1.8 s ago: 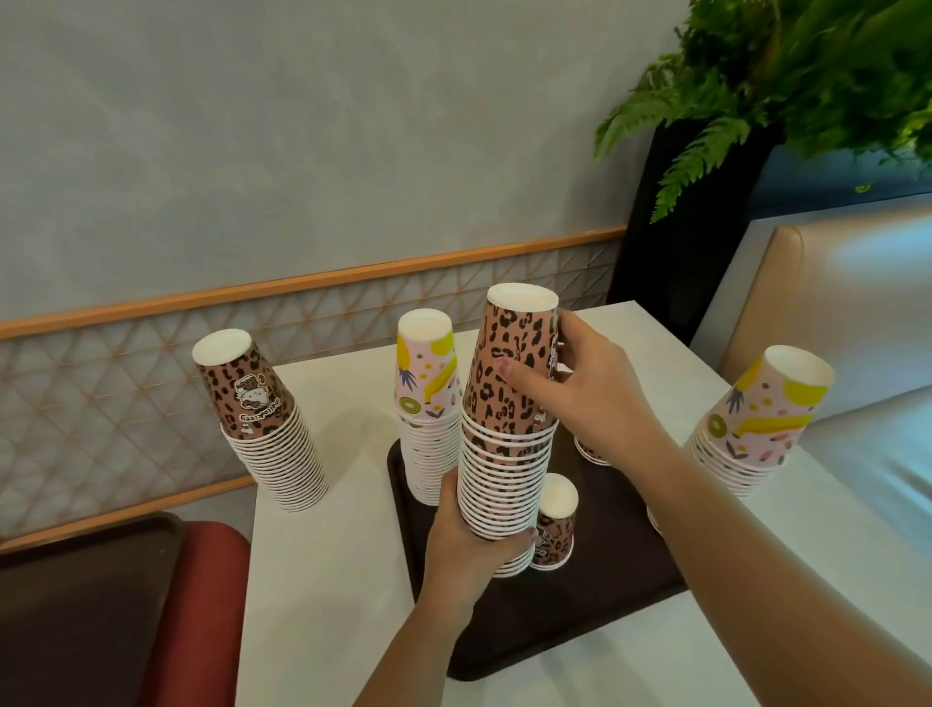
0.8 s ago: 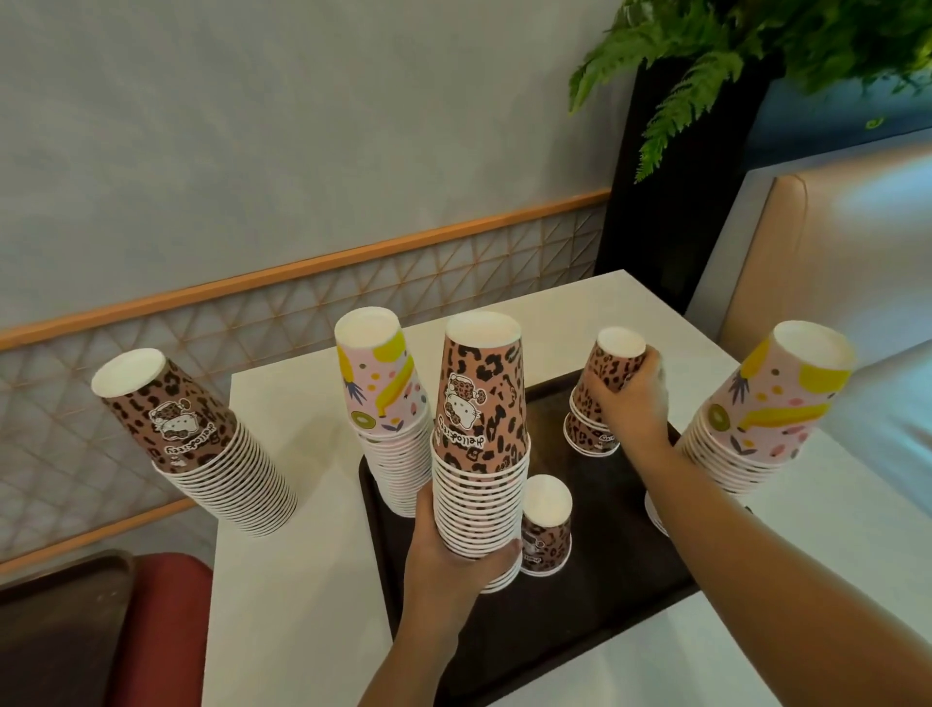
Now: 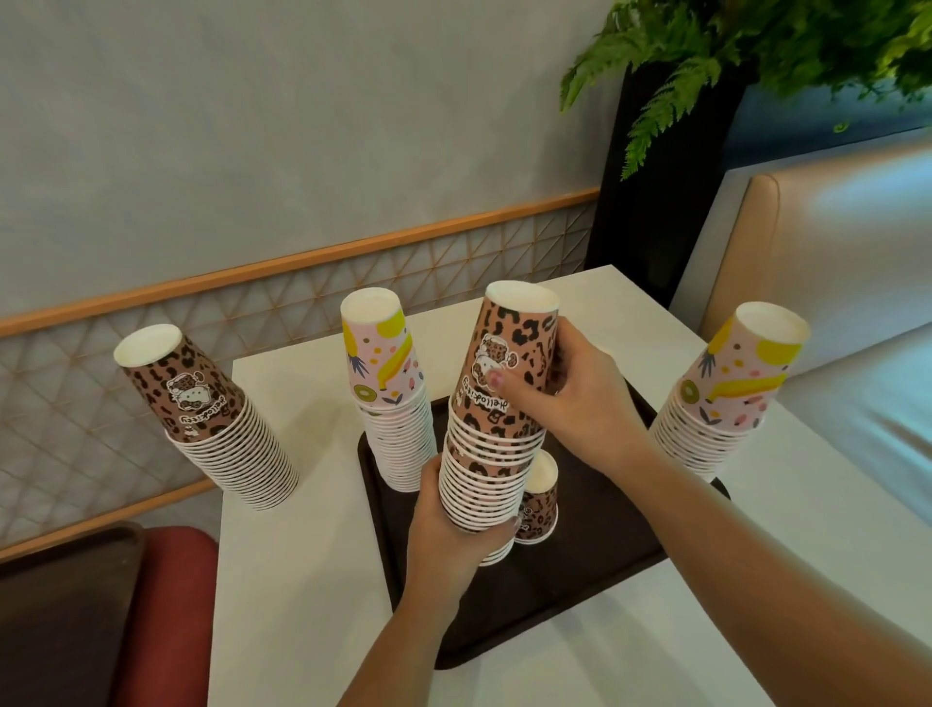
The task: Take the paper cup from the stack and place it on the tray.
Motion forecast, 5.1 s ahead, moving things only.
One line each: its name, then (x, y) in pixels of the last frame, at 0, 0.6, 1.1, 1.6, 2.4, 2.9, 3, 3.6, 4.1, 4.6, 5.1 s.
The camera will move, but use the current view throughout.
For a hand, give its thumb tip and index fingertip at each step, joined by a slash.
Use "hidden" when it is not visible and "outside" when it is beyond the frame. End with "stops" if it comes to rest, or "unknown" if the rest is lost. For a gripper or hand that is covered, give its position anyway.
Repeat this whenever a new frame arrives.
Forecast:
stack of leopard-print paper cups: (484, 481) (481, 456) (479, 445) (482, 461) (486, 452) (486, 446) (483, 445) (484, 491) (486, 457) (485, 452) (473, 481)
small bunch of leopard-print cups: (505, 372) (640, 242) (594, 360) hidden hidden hidden hidden hidden hidden hidden hidden
small bunch of leopard-print cups: hidden hidden hidden (490, 406) (624, 259) (588, 359) (588, 359) hidden hidden hidden hidden
small bunch of leopard-print cups: hidden hidden hidden hidden hidden hidden hidden (503, 397) (626, 264) (592, 347) hidden
left hand: (525, 522)/(473, 449) (515, 540)/(465, 464) (516, 523)/(460, 448) (523, 531)/(469, 451) (525, 526)/(465, 448) (521, 521)/(473, 447) (520, 521)/(470, 442) (529, 526)/(474, 447) (525, 521)/(469, 445) (525, 518)/(468, 440) (517, 515)/(457, 438)
right hand: (487, 373)/(507, 321) (620, 238)/(665, 220) (578, 349)/(626, 321) (474, 427)/(492, 354) (612, 250)/(651, 235) (582, 324)/(640, 290) (569, 323)/(608, 286) (484, 405)/(505, 358) (605, 262)/(651, 239) (572, 312)/(627, 271) (461, 432)/(483, 375)

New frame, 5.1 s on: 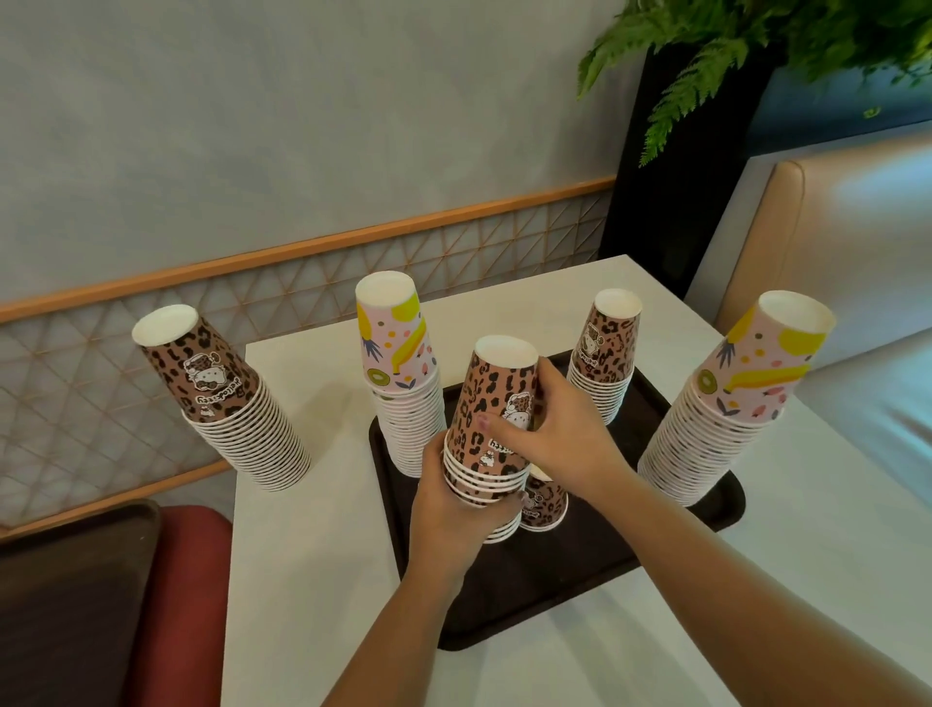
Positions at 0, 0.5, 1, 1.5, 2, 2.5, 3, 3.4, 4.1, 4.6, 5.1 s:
stack of leopard-print paper cups: (485, 466) (495, 448) (497, 441) (493, 438) (500, 446) (498, 441) (517, 394) (607, 237) (618, 287) (611, 323) (611, 323)
small bunch of leopard-print cups: (494, 411) (611, 265) (609, 320) hidden hidden hidden hidden hidden hidden hidden hidden
small bunch of leopard-print cups: hidden hidden hidden (498, 420) (577, 309) (642, 266) (619, 302) hidden hidden hidden hidden
left hand: (528, 502)/(469, 424) (527, 505)/(475, 437) (531, 495)/(480, 429) (537, 500)/(478, 424) (533, 501)/(481, 435) (532, 487)/(478, 429) (553, 462)/(499, 389) (630, 319)/(579, 225) (629, 311)/(609, 267) (563, 368)/(560, 319) (284, 479)/(244, 466)
right hand: (475, 417)/(497, 361) (596, 262)/(640, 231) (591, 309)/(649, 267) (478, 424)/(499, 363) (572, 294)/(596, 263) (625, 259)/(681, 222) (501, 421)/(527, 326) (580, 262)/(633, 181) (600, 272)/(656, 232) (560, 269)/(593, 219) (187, 367)/(218, 281)

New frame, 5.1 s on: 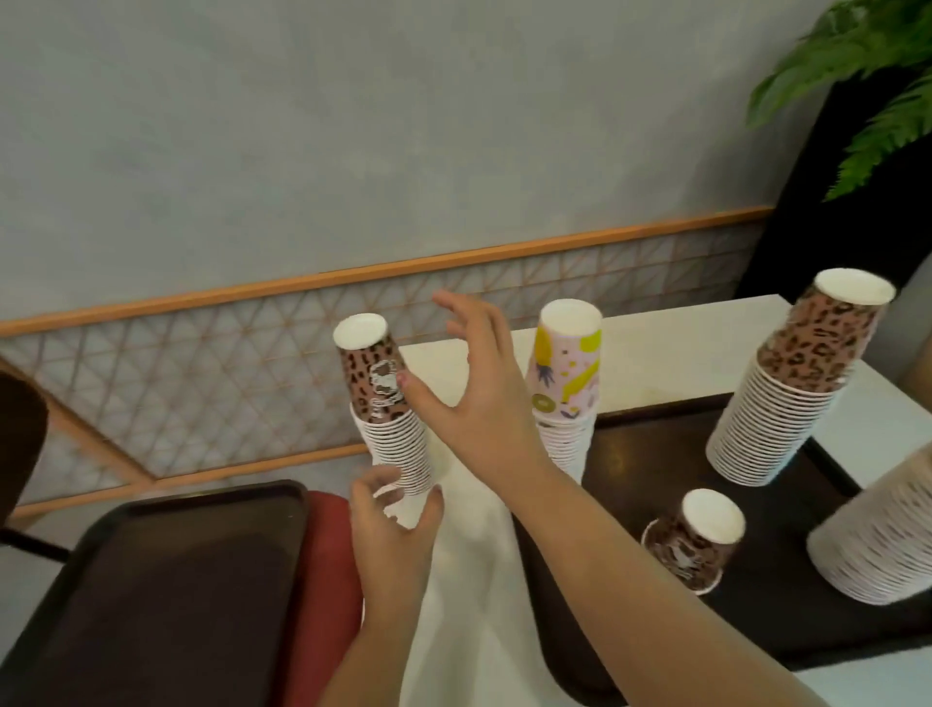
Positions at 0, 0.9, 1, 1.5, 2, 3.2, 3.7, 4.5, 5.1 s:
stack of leopard-print paper cups: (384, 407) (393, 439) (395, 458) (564, 583) (638, 634) (613, 574) (658, 603) (637, 598) (664, 612)
small bunch of leopard-print cups: hidden hidden hidden hidden (676, 540) (729, 505) hidden hidden hidden
small bunch of leopard-print cups: hidden hidden hidden hidden hidden hidden (683, 542) (786, 442) hidden
left hand: (439, 489)/(405, 470) (441, 512)/(401, 455) (452, 549)/(407, 481) outside/(540, 583) outside/(598, 596) outside/(593, 581) outside/(617, 580) outside/(611, 583) outside/(626, 581)
right hand: (399, 376)/(431, 298) (355, 404)/(391, 344) (360, 421)/(397, 354) (543, 562)/(581, 447) (655, 535)/(681, 440) (707, 506)/(758, 450) (671, 557)/(688, 464) (783, 435)/(824, 391) (675, 579)/(699, 464)

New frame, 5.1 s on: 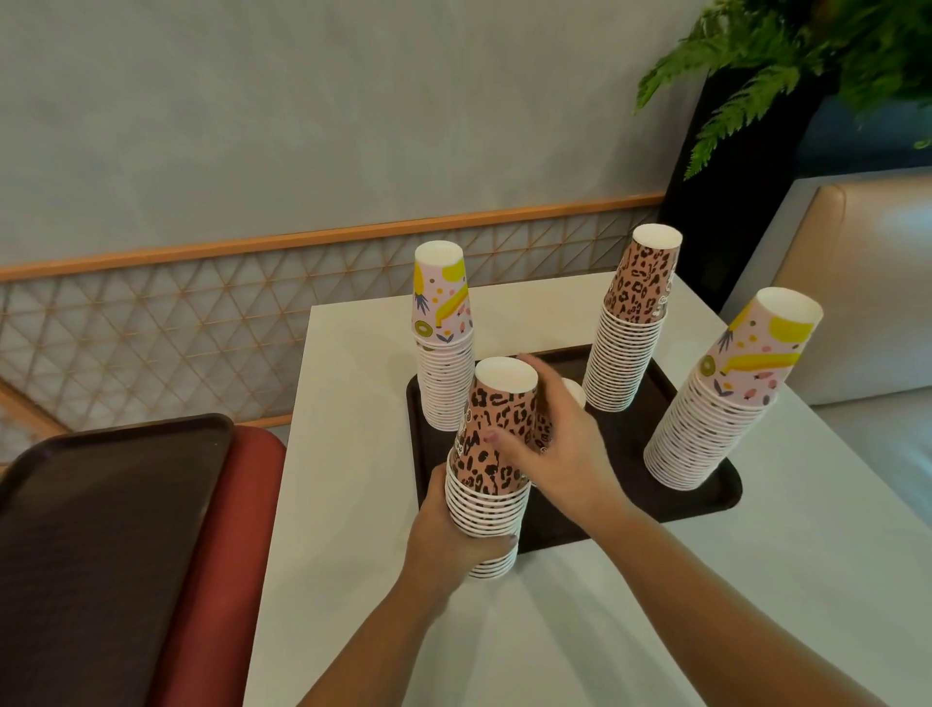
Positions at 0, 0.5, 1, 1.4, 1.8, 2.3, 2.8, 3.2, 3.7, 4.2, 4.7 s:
stack of leopard-print paper cups: (491, 469) (491, 502) (487, 473) (488, 469) (493, 474) (494, 485) (493, 473) (498, 470) (500, 489) (498, 477) (502, 473)
small bunch of leopard-print cups: (497, 426) (532, 384) (581, 358) (558, 407) (558, 407) hidden hidden hidden hidden hidden hidden
small bunch of leopard-print cups: hidden hidden hidden hidden (496, 438) (562, 338) (559, 398) (563, 394) hidden hidden hidden
small bunch of leopard-print cups: hidden hidden hidden hidden hidden hidden hidden (501, 449) (540, 367) (582, 336) (566, 383)
left hand: (524, 546)/(474, 457) (526, 550)/(479, 463) (523, 537)/(473, 459) (526, 536)/(477, 458) (529, 534)/(483, 460) (531, 539)/(484, 464) (532, 529)/(482, 453) (535, 527)/(486, 446) (536, 537)/(492, 459) (532, 530)/(483, 455) (531, 524)/(492, 453)
right hand: (482, 430)/(514, 357) (520, 373)/(552, 324) (565, 355)/(614, 310) (512, 419)/(551, 350) (479, 453)/(508, 387) (545, 342)/(578, 303) (539, 379)/(605, 319) (480, 464)/(513, 389) (523, 366)/(561, 311) (565, 334)/(614, 284) (474, 478)/(519, 391)

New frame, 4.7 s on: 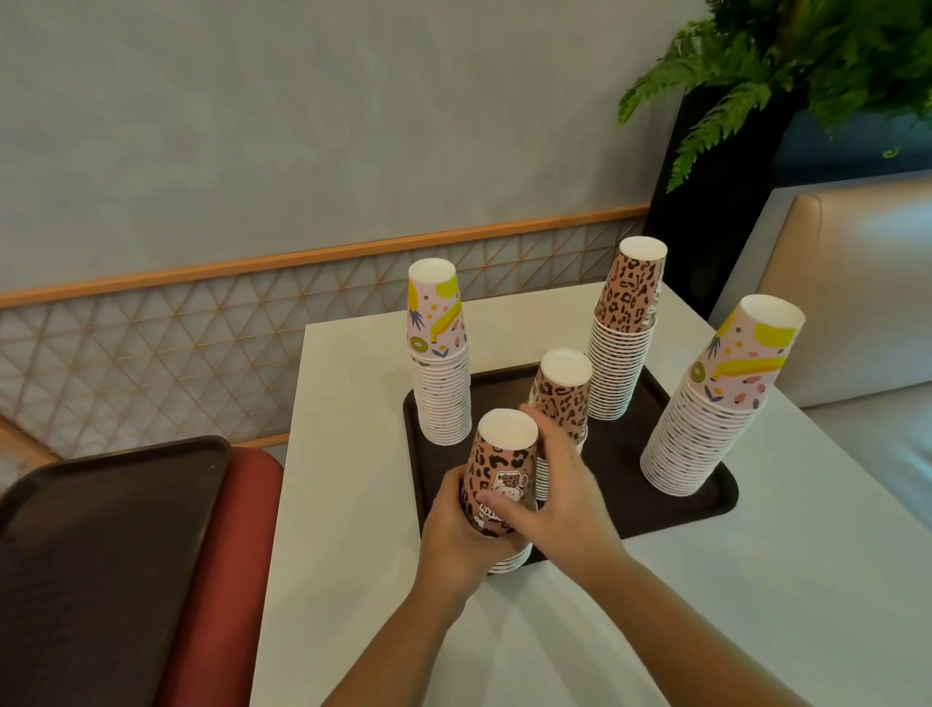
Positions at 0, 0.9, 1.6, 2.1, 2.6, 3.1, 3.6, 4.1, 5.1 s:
stack of leopard-print paper cups: (501, 485) (512, 487) (511, 473) (572, 307) (578, 355) (565, 404) (574, 376) (589, 363) (582, 365)
stack of pink fruit-print paper cups: (719, 396) (719, 396) (719, 396) (719, 396) (719, 396) (719, 396) (711, 401) (651, 422) (515, 406)
small bunch of leopard-print cups: (501, 469) (558, 334) (562, 382) hidden hidden hidden hidden hidden hidden
left hand: (532, 536)/(491, 466) (539, 546)/(495, 473) (543, 532)/(495, 459) (595, 383)/(550, 301) (600, 400)/(564, 336) (595, 417)/(549, 359) (600, 383)/(555, 333) (582, 385)/(535, 327) (552, 410)/(500, 348)
right hand: (474, 492)/(515, 403) (530, 346)/(576, 297) (538, 389)/(598, 326) (553, 356)/(593, 256) (566, 374)/(589, 305) (647, 348)/(709, 282) (697, 372)/(751, 324) (636, 406)/(672, 344) (576, 336)/(636, 282)

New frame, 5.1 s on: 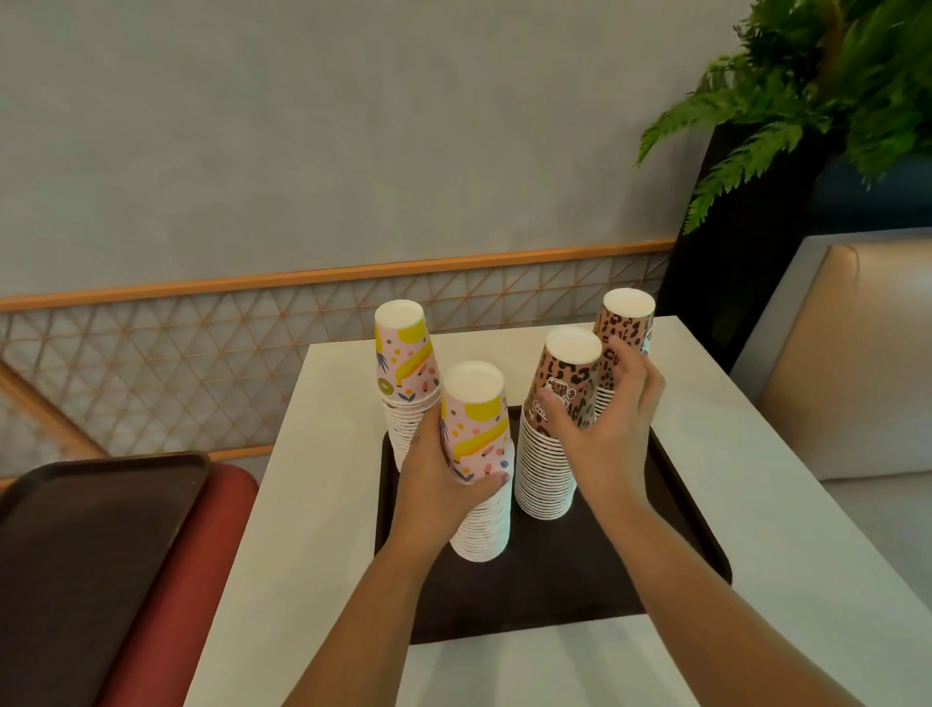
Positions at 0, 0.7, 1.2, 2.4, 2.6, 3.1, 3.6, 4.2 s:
stack of leopard-print paper cups: (620, 350) (620, 350) (618, 379) (640, 352) stops
stack of leopard-print paper cups: (555, 423) (557, 419) (569, 398) (577, 358) stops
stack of pink fruit-print paper cups: (478, 461) (487, 421) (486, 418) (486, 418) (486, 418) (486, 418) (482, 399) (484, 366)
left hand: (510, 473)/(463, 399) (521, 429)/(460, 365) (617, 411)/(539, 338) (611, 349)/(554, 296) (630, 329)/(573, 279) (451, 327)/(409, 299) (445, 392)/(387, 340) (441, 377)/(394, 336)
right hand: (540, 395)/(611, 341) (539, 394)/(596, 332) (597, 363)/(645, 307) (628, 345)/(669, 293) (648, 328)/(693, 287) (485, 428)/(524, 347) (455, 413)/(499, 354) (465, 380)/(500, 326)

